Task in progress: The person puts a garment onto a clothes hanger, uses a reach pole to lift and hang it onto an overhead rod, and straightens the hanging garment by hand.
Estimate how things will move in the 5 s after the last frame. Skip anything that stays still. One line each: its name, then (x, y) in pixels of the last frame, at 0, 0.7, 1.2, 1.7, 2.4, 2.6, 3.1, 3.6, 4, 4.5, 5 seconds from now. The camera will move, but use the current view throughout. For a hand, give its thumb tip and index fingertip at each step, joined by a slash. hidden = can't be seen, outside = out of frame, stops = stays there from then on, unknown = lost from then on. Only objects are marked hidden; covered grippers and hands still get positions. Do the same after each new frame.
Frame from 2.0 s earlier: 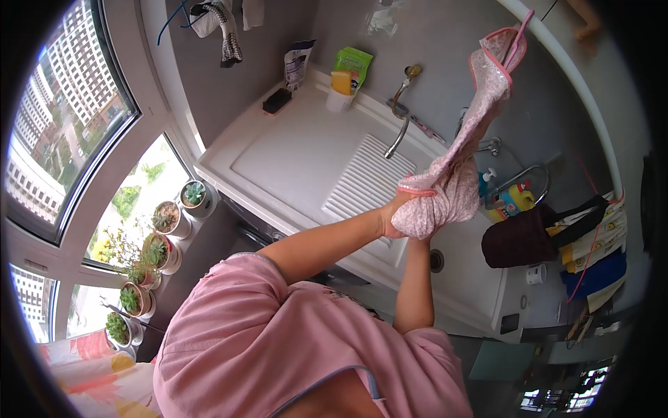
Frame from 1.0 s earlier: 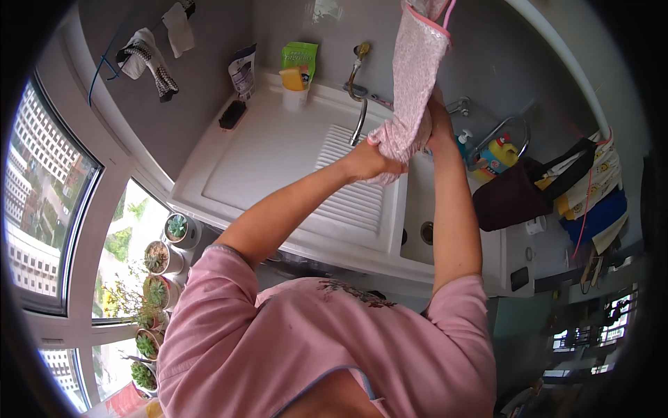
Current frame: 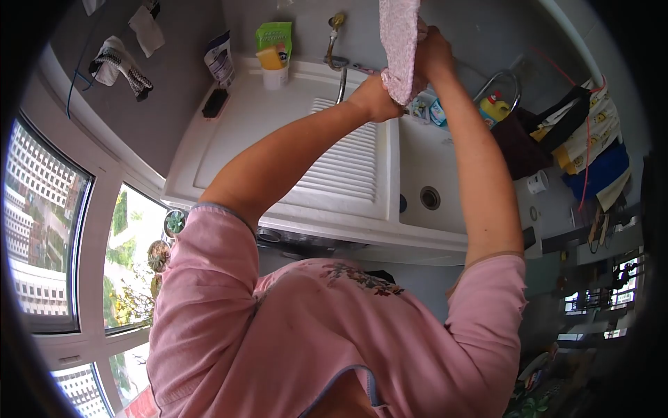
pink patterned dress: (400, 47) (345, 87) (350, 76) (339, 108) (295, 182) (272, 201) (250, 218) (327, 145) (314, 119) (311, 101) (335, 100)
metal reach pole with white fork: hidden hidden hidden (200, 381) (178, 373) (173, 366) (176, 365) (175, 358) (208, 370) (342, 345) (302, 301)
left hand: (401, 111)/(403, 93) (346, 169)/(368, 183) (352, 189)/(371, 195) (344, 213)/(323, 198) (188, 367)/(190, 369) (185, 359)/(187, 364) (186, 358)/(188, 361) (198, 350)/(199, 352) (234, 330)/(233, 328) (311, 298)/(302, 266) (295, 256)/(299, 226)
right hand: (402, 34)/(422, 36) (377, 140)/(365, 140) (392, 170)/(382, 174) (385, 163)/(361, 173) (302, 181)/(269, 183) (277, 199)/(245, 196) (253, 209)/(224, 197) (359, 187)/(335, 170) (345, 202)/(315, 198) (326, 205)/(304, 201) (342, 303)/(333, 295)

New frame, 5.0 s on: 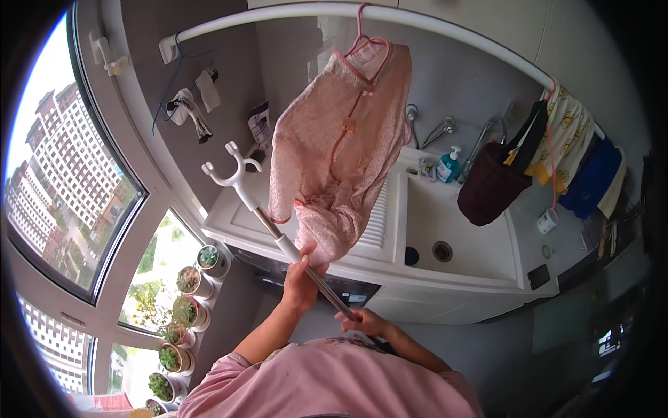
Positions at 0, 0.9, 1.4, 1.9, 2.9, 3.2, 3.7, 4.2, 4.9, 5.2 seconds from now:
pink patterned dress: (336, 152) (344, 135) (341, 138) (340, 146) (330, 141) (329, 141) (317, 146) (284, 149) (247, 148) (305, 50)
pink clothes hanger: (362, 44) (362, 44) (362, 44) (362, 44) (362, 44) (362, 44) (347, 36) outside outside hidden
metal reach pole with white fork: (297, 259) (452, 186) (432, 189) (412, 187) (397, 172) (395, 172) (394, 163) (368, 173) (307, 198) (336, 254)
left hand: (303, 258)/(311, 243) (279, 228)/(303, 221) (279, 228)/(301, 224) (280, 234)/(298, 231) (280, 236)/(296, 235) (279, 239)/(293, 236) (270, 252)/(288, 249) (252, 262)/(274, 246) (262, 309)/(265, 294) (314, 276)/(314, 264)
right hand: (344, 322)/(338, 318) (425, 303)/(428, 313) (417, 308)/(418, 313) (410, 301)/(414, 307) (407, 278)/(412, 283) (401, 275)/(407, 281) (408, 264)/(415, 272) unknown

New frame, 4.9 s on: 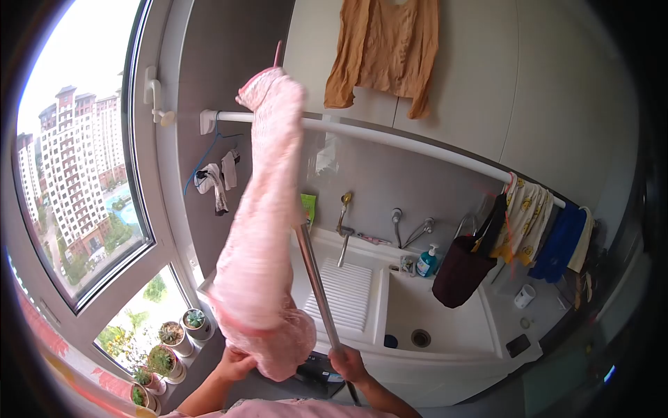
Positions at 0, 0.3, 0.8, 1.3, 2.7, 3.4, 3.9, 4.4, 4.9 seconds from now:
pink patterned dress: (263, 230) (321, 164) (354, 120) (378, 20) outside (402, 15) (357, 17) (350, 9) (317, 54)
pink clothes hanger: (277, 59) (312, 7) hidden hidden hidden hidden hidden hidden hidden
metal reach pole with white fork: (313, 272) (342, 293) (402, 198) (425, 106) (453, 76) (495, 91) (447, 97) (411, 81) (382, 116)
left hand: (259, 358)/(263, 346) (309, 333)/(310, 324) (325, 240)/(331, 253) (329, 80)/(349, 77) outside (359, 33)/(372, 39) (360, 61)/(367, 80) (346, 69)/(345, 96) (276, 37)/(285, 58)
right hand: (330, 353)/(331, 359) (345, 331)/(334, 340) (392, 267)/(379, 273) (416, 145)/(421, 153) (432, 40)/(438, 57) (487, 100)/(495, 119) (448, 107)/(438, 115) (408, 104)/(394, 119) (395, 235)/(399, 224)

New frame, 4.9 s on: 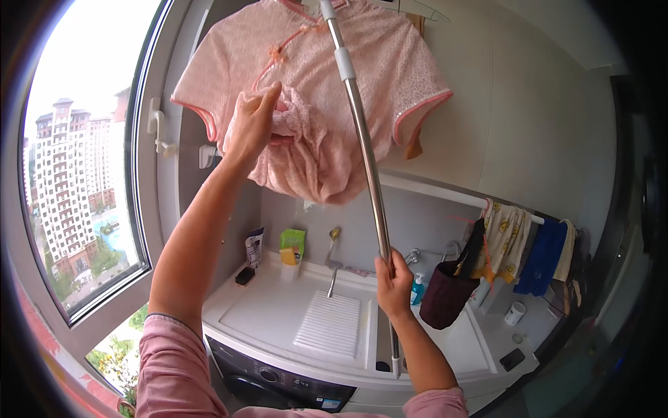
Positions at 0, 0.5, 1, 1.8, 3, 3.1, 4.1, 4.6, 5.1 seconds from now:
pink patterned dress: (313, 104) (308, 204) (333, 196) (336, 216) (347, 218) (349, 219) (356, 208) (360, 115) (341, 43)
pink clothes hanger: hidden (290, 81) (313, 99) (334, 115) (340, 121) (345, 123) (354, 114) hidden hidden
metal reach pole with white fork: (367, 157) (398, 220) (384, 235) (377, 262) (393, 270) (386, 274) (377, 258) (397, 179) (382, 143)
left hand: (280, 89)/(286, 106) (245, 113)/(219, 85) (280, 129)/(274, 141) (292, 142)/(285, 150) (301, 152)/(297, 167) (307, 156)/(302, 170) (314, 157)/(308, 157) (272, 126)/(281, 124) (283, 59)/(290, 56)
right hand: (380, 260)/(383, 251) (421, 335)/(423, 326) (403, 349)/(406, 348) (394, 376)/(395, 375) (391, 375)/(390, 376) (392, 375)/(392, 376) (371, 364)/(373, 368) (379, 257)/(382, 271) (374, 119)/(373, 138)

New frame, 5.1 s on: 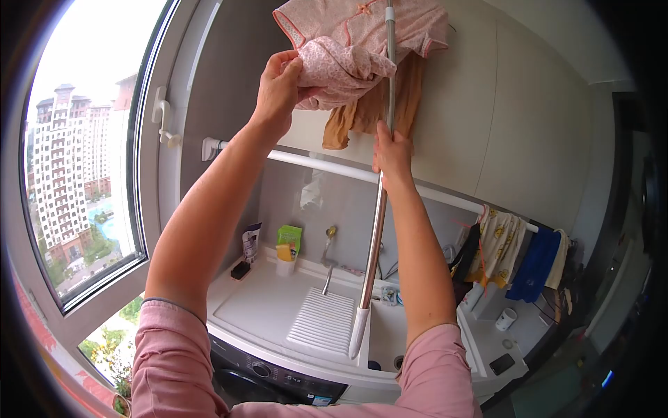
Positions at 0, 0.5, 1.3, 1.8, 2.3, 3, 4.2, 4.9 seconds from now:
pink patterned dress: (355, 47) (350, 43) (351, 153) (349, 200) (346, 224) (357, 196) (362, 158) (362, 246)
metal reach pole with white fork: (387, 146) (388, 137) (404, 211) (418, 224) (422, 225) (441, 202) (426, 119) (329, 218)
left hand: (299, 58)/(305, 56) (295, 50)/(301, 48) (326, 197)/(336, 200) (299, 211)/(285, 209) (278, 201)/(260, 193) (297, 227)/(279, 209) (283, 209)/(281, 205) (258, 311)/(249, 295)
right hand: (381, 122)/(379, 141) (381, 97)/(379, 113) (404, 243)/(402, 253) (393, 280)/(407, 268) (416, 257)/(420, 258) (441, 278)/(442, 271) (420, 79)/(421, 87) (364, 288)/(355, 283)

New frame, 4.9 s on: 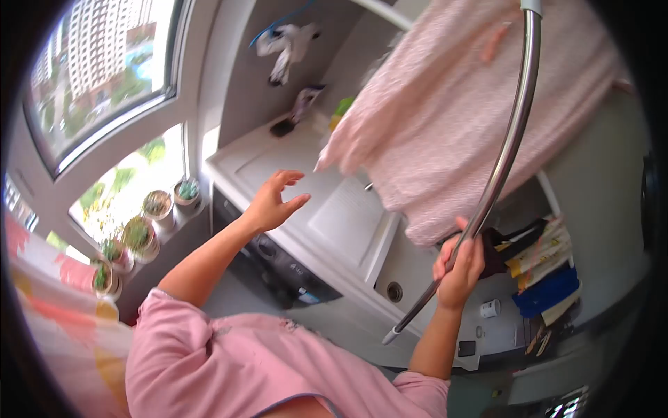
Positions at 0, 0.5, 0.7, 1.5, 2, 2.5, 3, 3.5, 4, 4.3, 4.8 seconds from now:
pink patterned dress: (459, 104) (459, 104) (459, 104) (459, 104) (459, 104) (459, 104) (462, 154) (466, 172) (476, 139) (469, 142) (482, 164)
metal reach pole with white fork: (511, 146) (169, 253) (136, 250) (103, 337) (98, 308) (100, 302) stops
left hand: (307, 197)/(301, 171) (174, 197)/(194, 196) (129, 224)/(141, 225) (113, 334)/(114, 337) (106, 306)/(106, 309) (188, 265)/(194, 273) (375, 216)/(382, 220) (378, 186)/(401, 195) (372, 126)/(403, 130) (389, 61)/(415, 66) (390, 124)/(407, 133)
right hand: (470, 240)/(455, 222) (256, 283)/(251, 275) (246, 280)/(243, 272) (281, 309)/(281, 308) (308, 334)/(309, 336) (391, 293)/(386, 293) (410, 235)/(402, 227) (404, 226)/(394, 212) (466, 195)/(456, 178) (483, 195)/(475, 180) (467, 215)/(460, 202)

